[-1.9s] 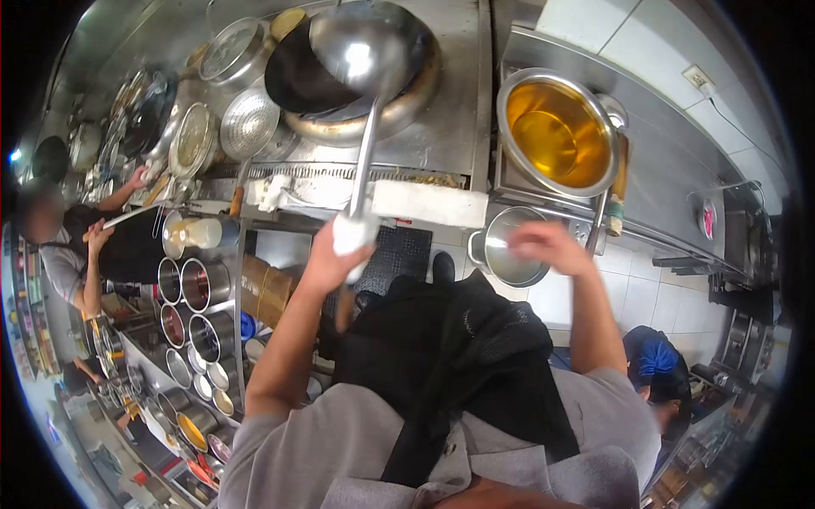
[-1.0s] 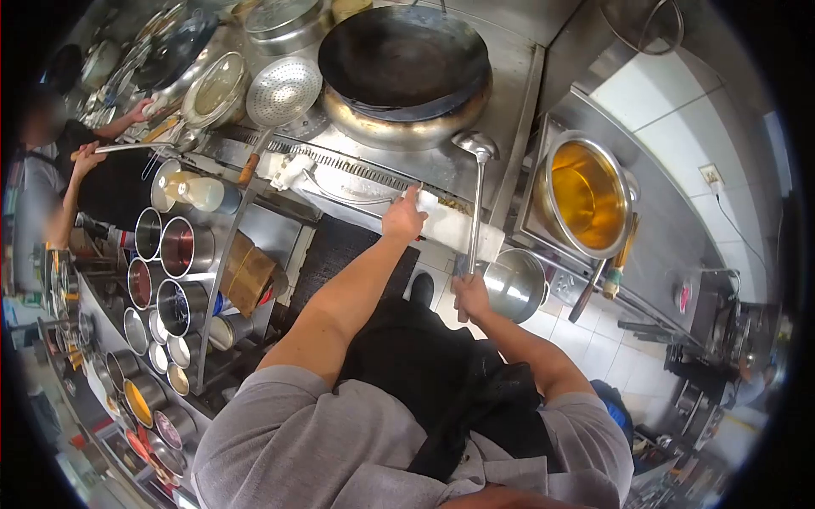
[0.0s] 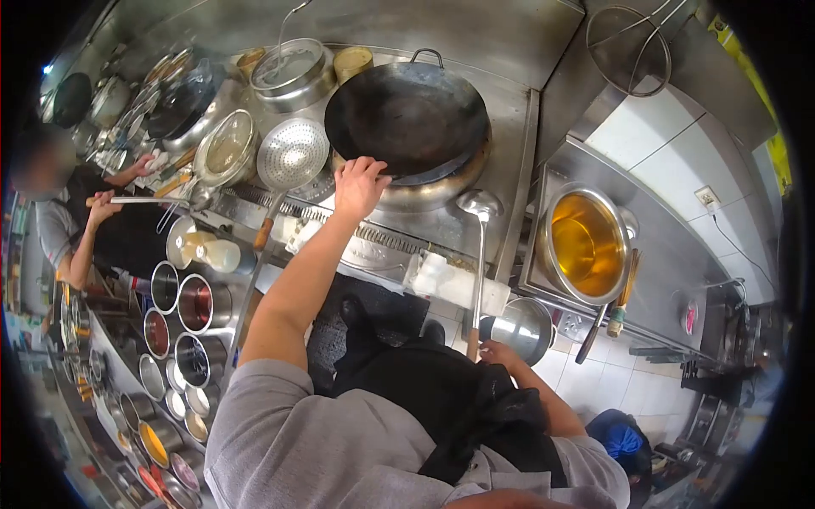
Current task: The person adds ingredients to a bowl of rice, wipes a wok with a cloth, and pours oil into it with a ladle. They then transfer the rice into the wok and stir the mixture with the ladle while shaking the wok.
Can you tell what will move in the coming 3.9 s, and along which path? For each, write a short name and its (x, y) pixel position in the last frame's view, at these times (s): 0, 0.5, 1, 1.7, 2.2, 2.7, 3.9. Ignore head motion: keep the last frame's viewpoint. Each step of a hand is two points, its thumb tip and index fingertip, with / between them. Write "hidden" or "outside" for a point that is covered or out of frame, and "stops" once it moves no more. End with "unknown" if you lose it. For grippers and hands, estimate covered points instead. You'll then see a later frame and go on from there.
black two-handled wok: (407, 122) (387, 113) (395, 115) (384, 107) stops
left hand: (387, 175)/(384, 170) (375, 176)/(373, 172) (374, 175)/(371, 173) (361, 203)/(364, 199) (321, 302)/(322, 301) (287, 365)/(288, 361) outside
right hand: (481, 349)/(482, 346) (481, 362)/(482, 360) (482, 371)/(479, 369) (507, 310)/(503, 310) (437, 265)/(432, 261) (372, 293)/(372, 289) (233, 438)/(232, 431)

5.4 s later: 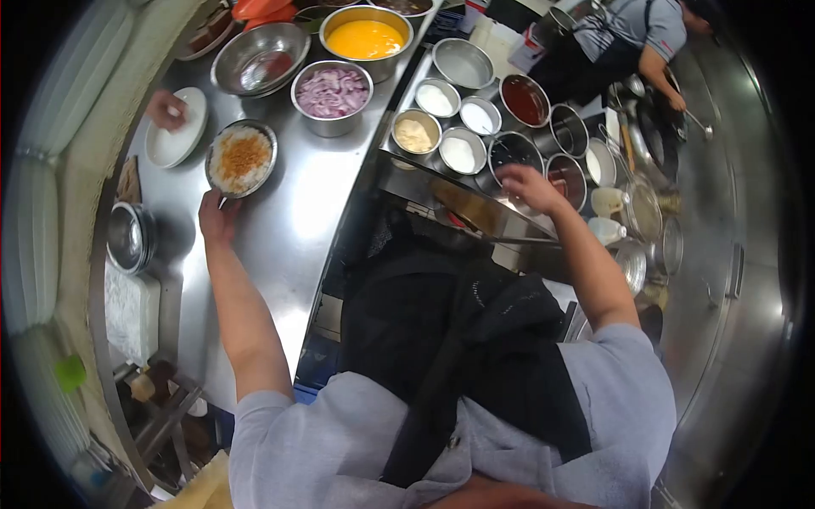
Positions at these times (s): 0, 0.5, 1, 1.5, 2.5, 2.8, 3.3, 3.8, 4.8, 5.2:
steel bowl of rice: (241, 159) (286, 164) (297, 166) (300, 171) (409, 141) (422, 133) (425, 134) (434, 134) (406, 160) (400, 164)
metal seasoning spoon: (489, 125) (499, 106) (538, 97) (532, 103) (526, 104) (531, 100) (527, 108) (514, 101) (486, 77) (472, 82)
left hand: (215, 186)/(221, 183) (266, 194)/(270, 194) (274, 196)/(274, 195) (292, 200)/(289, 198) (389, 153)/(389, 161) (401, 143)/(404, 148) (404, 145)/(404, 152) (413, 146)/(413, 152) (386, 178)/(388, 185) (381, 184)/(383, 194)
right hand: (505, 179)/(497, 174) (496, 96)/(496, 97) (547, 102)/(537, 99) (540, 104)/(531, 104) (534, 104)/(527, 105) (541, 101)/(532, 101) (533, 109)/(526, 108) (522, 98)/(513, 99) (484, 79)/(481, 79) (478, 80)/(473, 82)

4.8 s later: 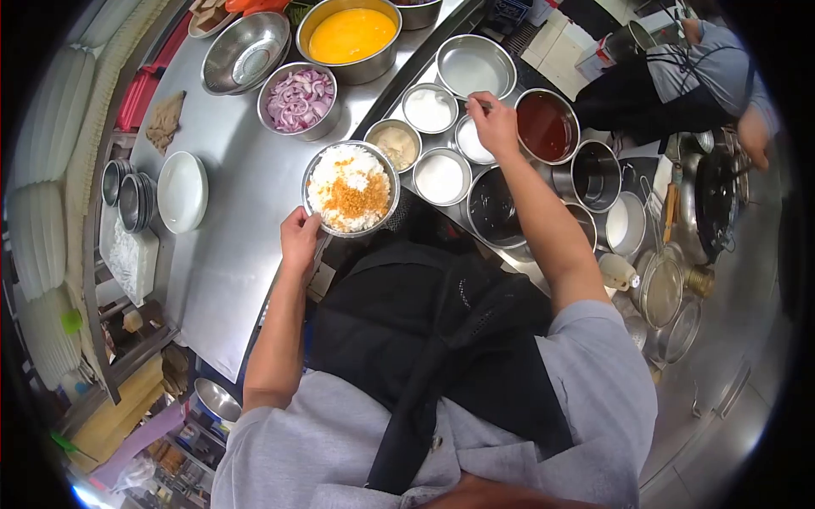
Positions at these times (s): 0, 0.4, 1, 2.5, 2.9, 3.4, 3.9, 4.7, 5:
steel bowl of rice: (350, 188) (343, 192) (362, 169) (348, 181) (337, 192) (323, 206) stops
metal seasoning spoon: (463, 99) (447, 101) (450, 117) (499, 87) (434, 133) (384, 146) (368, 153) (365, 167) (363, 154)
left hand: (317, 210)/(316, 219) (313, 215)/(310, 226) (330, 190)/(327, 201) (318, 205)/(317, 215) (309, 217)/(310, 224) (298, 232)/(298, 242) stops
right hand: (472, 99)/(472, 96) (471, 96)/(466, 97) (491, 105)/(486, 105) (550, 100)/(536, 85) (473, 115)/(465, 115) (412, 123)/(412, 126) (409, 131)/(410, 130) (399, 146)/(401, 144) (406, 130)/(409, 130)

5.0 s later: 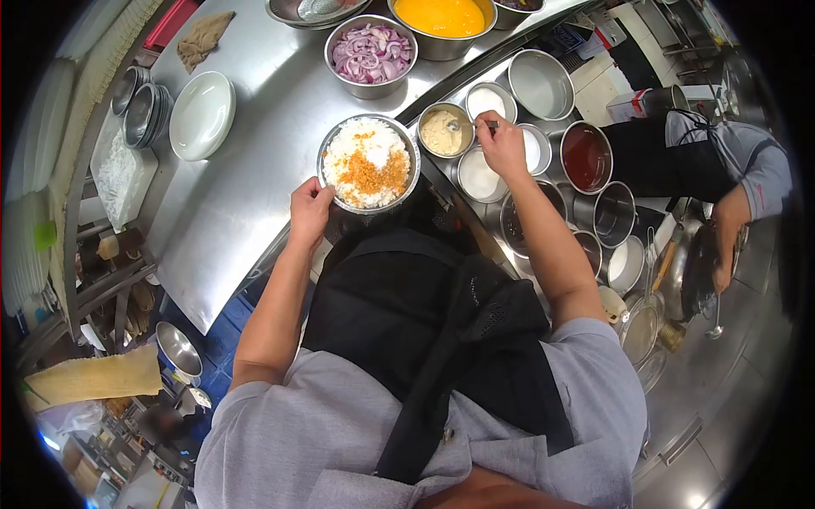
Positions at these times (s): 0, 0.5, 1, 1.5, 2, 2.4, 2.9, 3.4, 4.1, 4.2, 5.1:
metal seasoning spoon: (469, 125) (474, 131) (475, 136) (470, 133) (475, 173) (517, 163) (548, 220) (548, 220) hidden hidden hidden
left hand: (333, 183)/(330, 194) (332, 184)/(332, 192) (333, 180)/(334, 187) (338, 173)/(334, 184) (339, 180)/(336, 188) (334, 187)/(331, 197) (332, 199)/(331, 208) (317, 203)/(322, 202) (433, 225)/(465, 204) (489, 248)/(517, 238) (529, 345)/(534, 336)
right hand: (480, 118)/(480, 119) (486, 121)/(481, 125) (489, 127)/(484, 128) (506, 121)/(498, 120) (543, 148)/(534, 133) (534, 155)/(525, 148) (557, 201)/(566, 175) (494, 360)/(500, 350) (478, 411)/(485, 403) (470, 419)/(474, 413) (391, 429)/(390, 426)

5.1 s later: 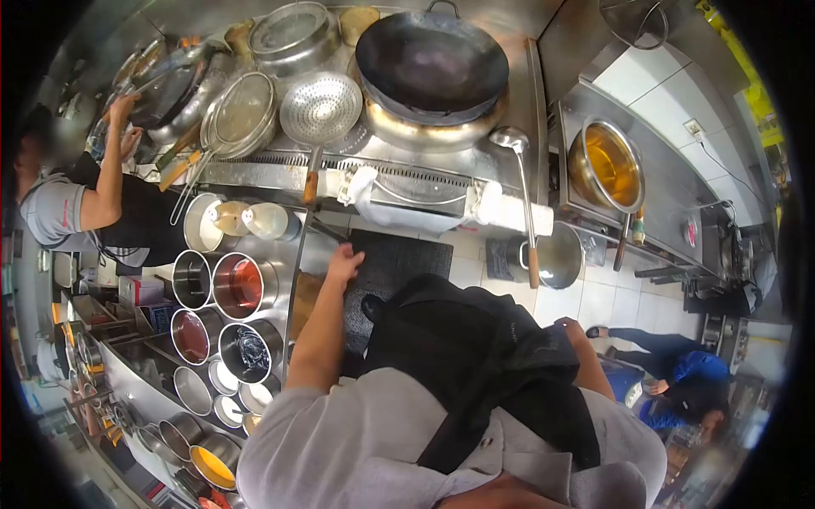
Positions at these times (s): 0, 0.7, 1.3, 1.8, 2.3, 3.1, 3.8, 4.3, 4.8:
small folded white cloth: (489, 202) (489, 202) (502, 193) (396, 140) (429, 114) (426, 112) (426, 127) (423, 111) (422, 110)
left hand: (362, 252)/(352, 244) (355, 184)/(340, 166) (503, 204)/(488, 181) (401, 125)/(401, 128) (435, 102)/(435, 106) (424, 87)/(431, 104) (429, 111)/(431, 115) (428, 97)/(426, 101) (428, 98)/(427, 101)
right hand: (556, 324)/(555, 321) (545, 373)/(543, 369) (569, 346)/(567, 343) (563, 334)/(561, 335) (543, 310)/(545, 307) (552, 308)/(552, 306) (549, 314)/(550, 309) (544, 269)/(550, 261) (548, 259)/(555, 249)

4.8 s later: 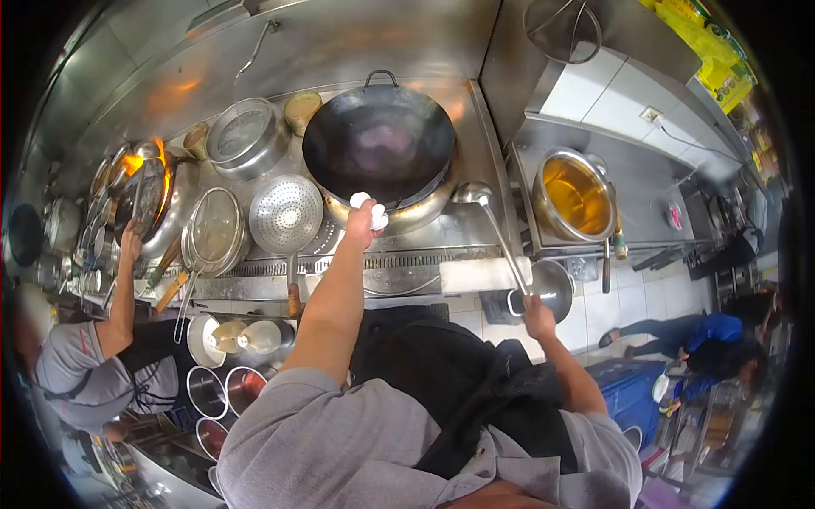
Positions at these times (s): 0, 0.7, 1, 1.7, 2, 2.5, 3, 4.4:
long steel ladle with wooden grip: (506, 251) (588, 240) (571, 232) (545, 170) (488, 164) (420, 165) (417, 156) (421, 155)
small folded white cloth: (371, 211) (365, 220) (322, 253) (300, 262) (305, 275) (310, 316) (307, 329) (309, 330)
left hand: (374, 197)/(374, 199) (354, 198)/(373, 210) (312, 230)/(335, 241) (289, 243)/(308, 249) (291, 255)/(308, 259) (291, 299)/(307, 308) (289, 316)/(305, 320) (295, 315)/(307, 317)
right hand: (527, 312)/(532, 300) (570, 294)/(593, 271) (562, 265)/(575, 249) (572, 198)/(569, 197) (532, 187)/(514, 176) (449, 171)/(440, 166) (443, 183)/(438, 167) (439, 202)/(434, 169)

